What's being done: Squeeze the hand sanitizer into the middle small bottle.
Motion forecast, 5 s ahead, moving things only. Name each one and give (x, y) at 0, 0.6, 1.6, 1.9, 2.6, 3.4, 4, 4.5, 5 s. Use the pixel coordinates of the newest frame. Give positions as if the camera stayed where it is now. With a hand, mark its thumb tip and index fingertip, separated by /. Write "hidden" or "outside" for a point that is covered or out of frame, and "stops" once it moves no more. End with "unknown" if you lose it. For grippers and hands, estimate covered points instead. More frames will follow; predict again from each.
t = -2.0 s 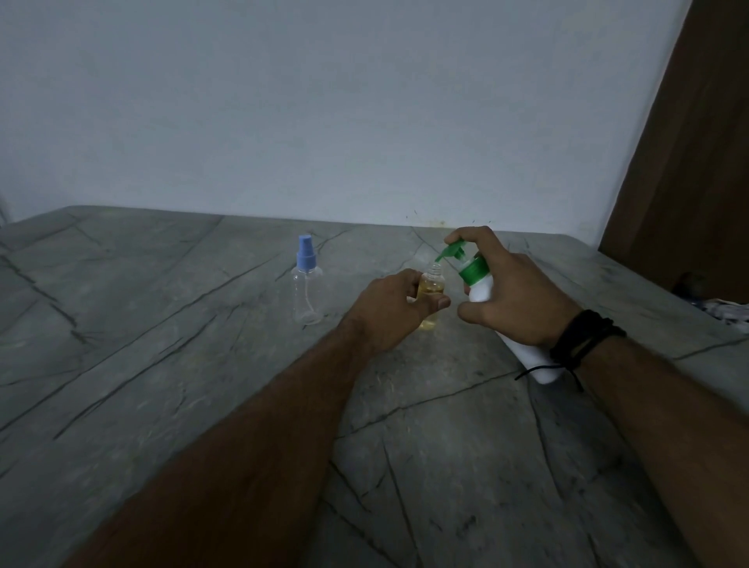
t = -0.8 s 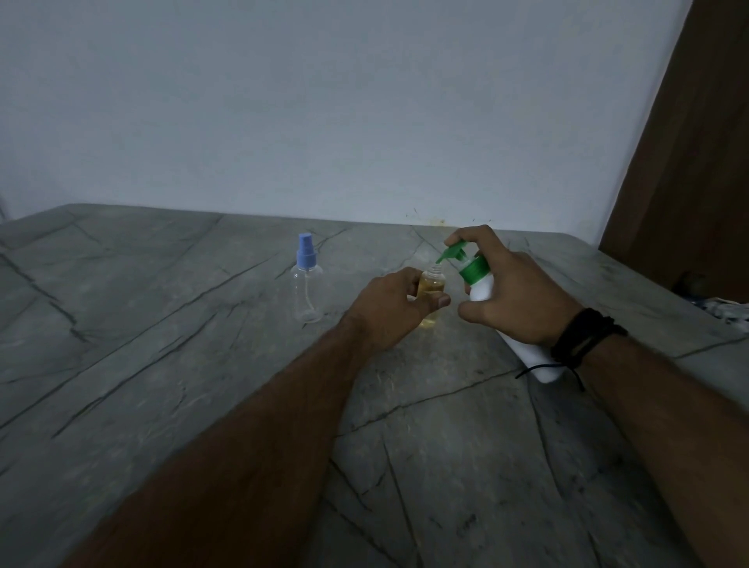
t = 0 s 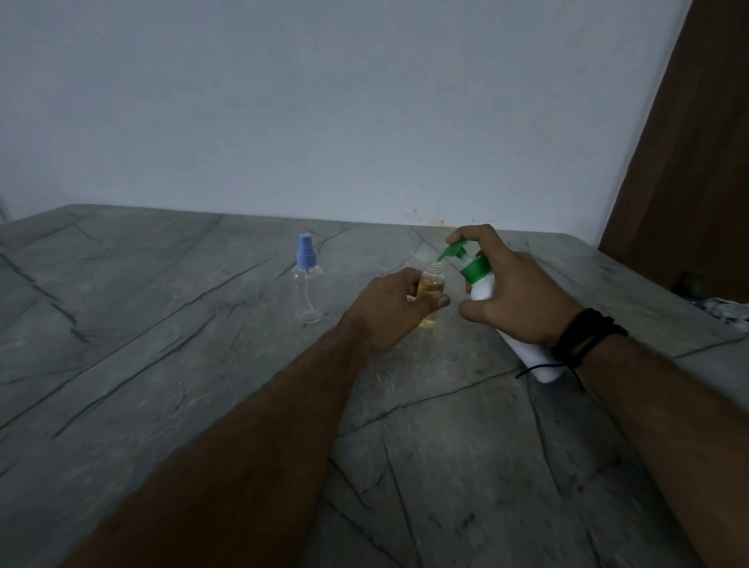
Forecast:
white sanitizer bottle with green pump: (502, 310) (503, 310) (503, 310) (503, 311) (502, 311) (503, 311) (503, 311) (506, 303) (513, 280)
left hand: (447, 292)/(434, 282) (445, 293)/(434, 283) (447, 293)/(435, 282) (448, 292)/(435, 282) (447, 292)/(436, 283) (447, 293)/(435, 283) (448, 292)/(435, 283) (450, 291)/(433, 279) (421, 260)/(420, 269)
right hand: (458, 304)/(449, 242) (458, 303)/(451, 239) (459, 304)/(450, 240) (459, 304)/(450, 241) (458, 304)/(449, 239) (458, 303)/(450, 242) (458, 305)/(448, 242) (462, 285)/(473, 236) (476, 247)/(509, 225)

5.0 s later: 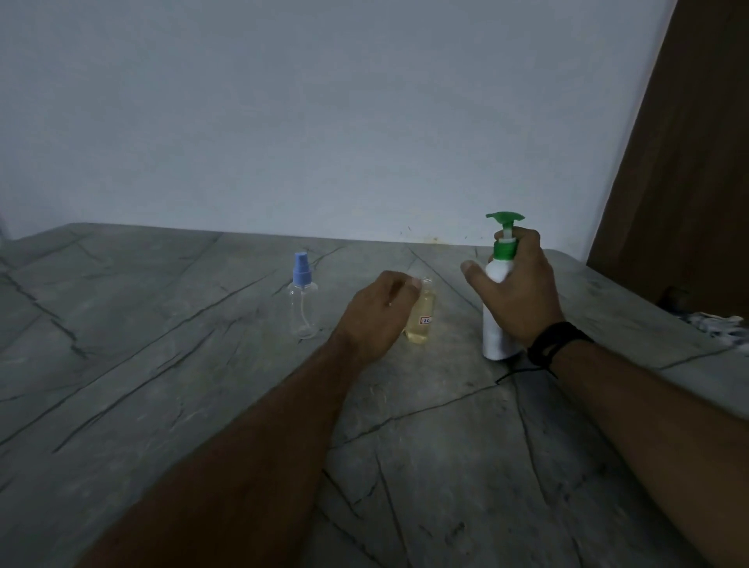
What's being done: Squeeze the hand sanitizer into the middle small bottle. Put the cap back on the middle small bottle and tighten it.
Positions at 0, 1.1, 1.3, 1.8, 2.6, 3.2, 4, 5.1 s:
white sanitizer bottle with green pump: (501, 296) (503, 279) stops
white spray cap with tube: hidden hidden hidden (397, 320) (382, 220) (387, 222) (428, 266) (429, 269)
left hand: (413, 278)/(412, 285) (400, 309)/(403, 309) (404, 312)/(404, 310) (407, 320)/(400, 309) (389, 215)/(386, 211) (399, 224)/(385, 211) (435, 274)/(430, 251) (435, 266)/(425, 257)
right hand: (465, 265)/(496, 244) (498, 243)/(551, 213) (457, 278)/(477, 240) (406, 310)/(428, 266) (413, 307)/(440, 260) stops

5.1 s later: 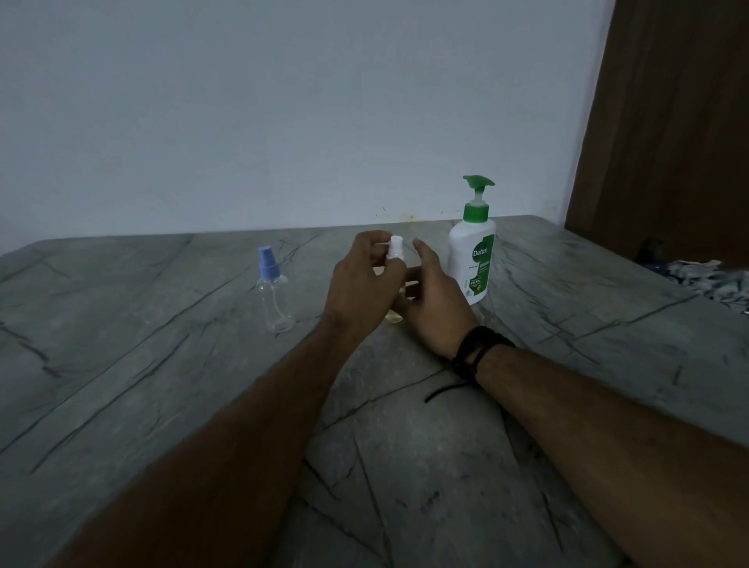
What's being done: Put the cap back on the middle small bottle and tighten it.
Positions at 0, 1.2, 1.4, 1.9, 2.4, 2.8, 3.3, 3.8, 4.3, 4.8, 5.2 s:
small bottle of yellow liquid: (396, 293) (394, 294) (394, 293) (394, 292) (394, 292) (393, 293) (383, 283) (373, 248) (370, 234) stops
white spray cap with tube: (396, 248) (393, 251) (390, 251) (394, 251) (393, 252) (396, 252) (384, 246) (373, 220) (369, 209) stops
left hand: (400, 245)/(391, 237) (404, 255)/(392, 245) (398, 250)/(396, 244) (400, 249)/(395, 243) (410, 257)/(393, 250) (404, 259)/(395, 249) (399, 275)/(379, 254) (384, 251)/(365, 245) (383, 248)/(358, 237) (388, 271)/(378, 256) (404, 337)/(395, 340)
right hand: (384, 293)/(412, 238) (381, 292)/(413, 236) (383, 294)/(411, 238) (382, 292)/(414, 238) (384, 291)/(415, 237) (380, 290)/(412, 237) (384, 297)/(410, 235) (388, 292)/(400, 241) (391, 292)/(394, 255) (400, 288)/(402, 285) (400, 289)/(402, 296)

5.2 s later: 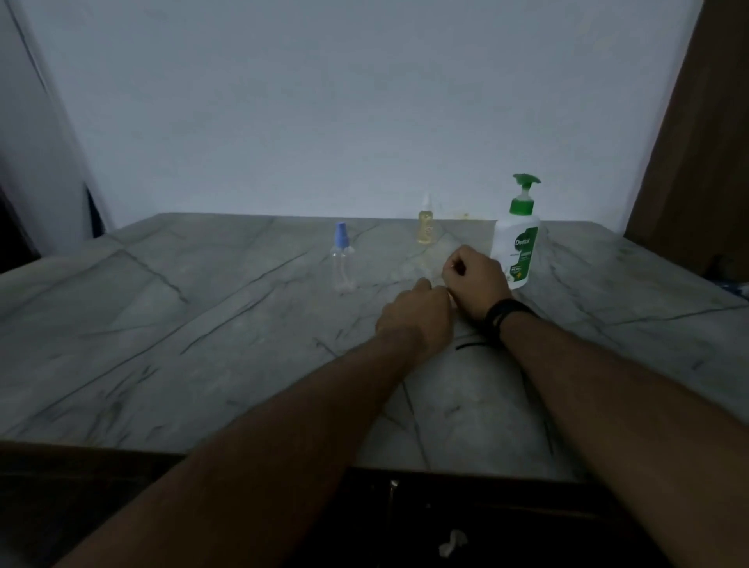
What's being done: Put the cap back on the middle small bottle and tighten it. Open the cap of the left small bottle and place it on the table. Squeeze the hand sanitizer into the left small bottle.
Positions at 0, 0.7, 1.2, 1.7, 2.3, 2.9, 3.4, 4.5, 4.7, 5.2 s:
white sanitizer bottle with green pump: (515, 241) (515, 241) (515, 241) (515, 241) (515, 241) (515, 241) (515, 241) (515, 241) (515, 241) (483, 265)
small clear bottle: (343, 269) (343, 269) (422, 265) (429, 268) (426, 268) (426, 266) stops
blue spray cap with tube: (341, 235) (341, 235) (425, 237) (430, 236) (429, 233) (428, 228) (388, 256) (407, 273) stops
left hand: (448, 304)/(440, 309) (368, 258)/(340, 246) (441, 261)/(421, 252) (427, 238)/(427, 225) (430, 242)/(425, 229) (437, 235)/(433, 227) (394, 257)/(392, 248) (438, 269)/(421, 247) stops
right hand: (449, 267)/(450, 274) (437, 276)/(441, 273) (417, 278)/(424, 252) (414, 272)/(424, 261) (412, 275)/(423, 259) (412, 273)/(424, 258) (409, 278)/(428, 248) (474, 201)/(533, 138) (477, 232)/(548, 160) (452, 267)/(437, 202)

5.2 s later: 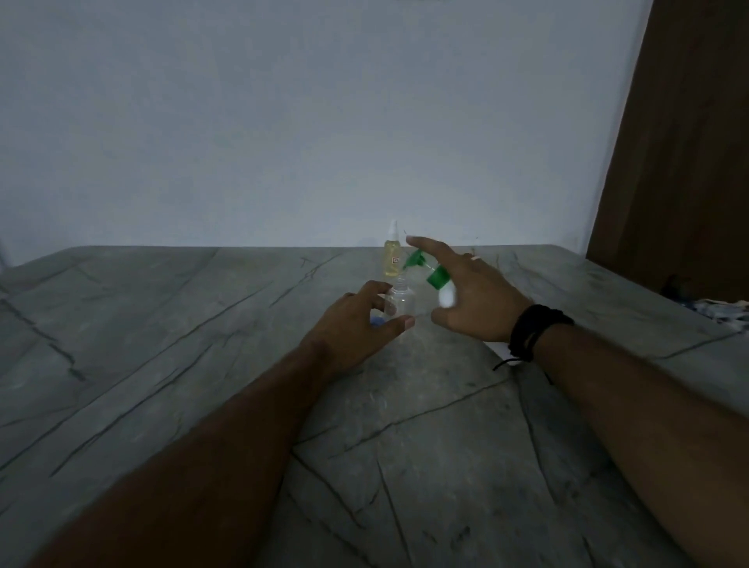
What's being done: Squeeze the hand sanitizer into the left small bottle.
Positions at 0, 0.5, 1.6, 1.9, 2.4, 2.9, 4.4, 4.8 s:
white sanitizer bottle with green pump: (467, 308) (468, 317) (461, 322) stops
right hand: (430, 311)/(410, 236) (430, 319)/(407, 245) (423, 326)/(407, 268) (424, 326)/(402, 261) (424, 324)/(405, 260) stops

